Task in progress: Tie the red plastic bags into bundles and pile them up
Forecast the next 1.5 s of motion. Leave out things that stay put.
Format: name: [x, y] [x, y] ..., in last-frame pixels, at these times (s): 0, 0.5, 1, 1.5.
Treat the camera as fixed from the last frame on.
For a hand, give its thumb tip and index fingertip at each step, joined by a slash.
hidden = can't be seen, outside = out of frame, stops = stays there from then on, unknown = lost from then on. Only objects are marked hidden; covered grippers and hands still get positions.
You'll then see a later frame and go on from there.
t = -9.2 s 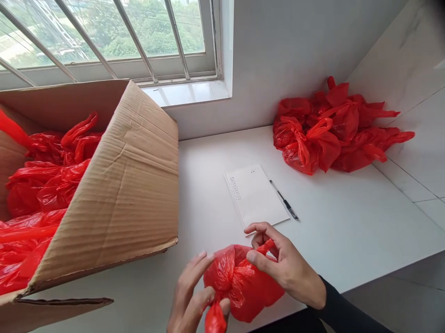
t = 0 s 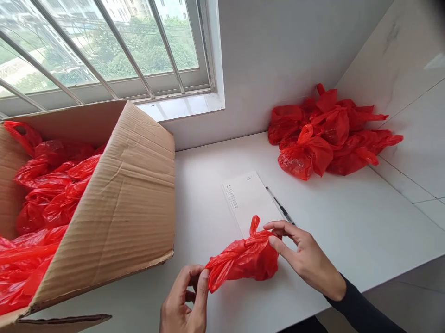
left hand: [213, 273]/[211, 264] [211, 267]/[208, 261] [202, 272]/[200, 266] [200, 279]/[196, 271]
right hand: [269, 241]/[262, 232] [281, 236]/[279, 237] [291, 246]/[289, 239] unknown

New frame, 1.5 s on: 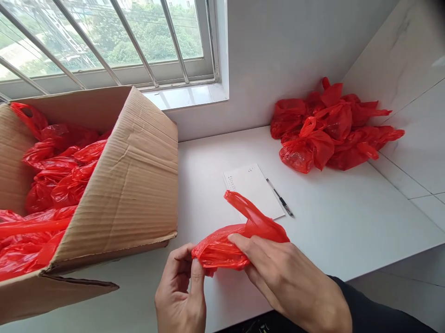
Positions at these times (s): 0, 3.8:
red plastic bag: [236, 242] [241, 265]
left hand: [202, 254]/[197, 249] [229, 259]/[217, 240]

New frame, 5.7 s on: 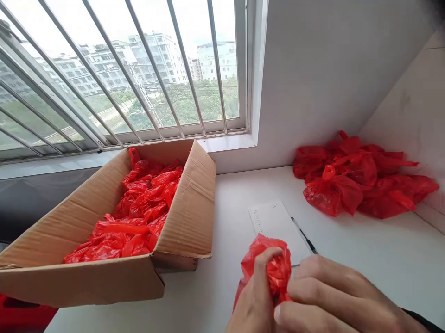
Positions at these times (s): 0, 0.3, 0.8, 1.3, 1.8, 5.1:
red plastic bag: [264, 268] [266, 285] [268, 280] [272, 289] [265, 279] hidden

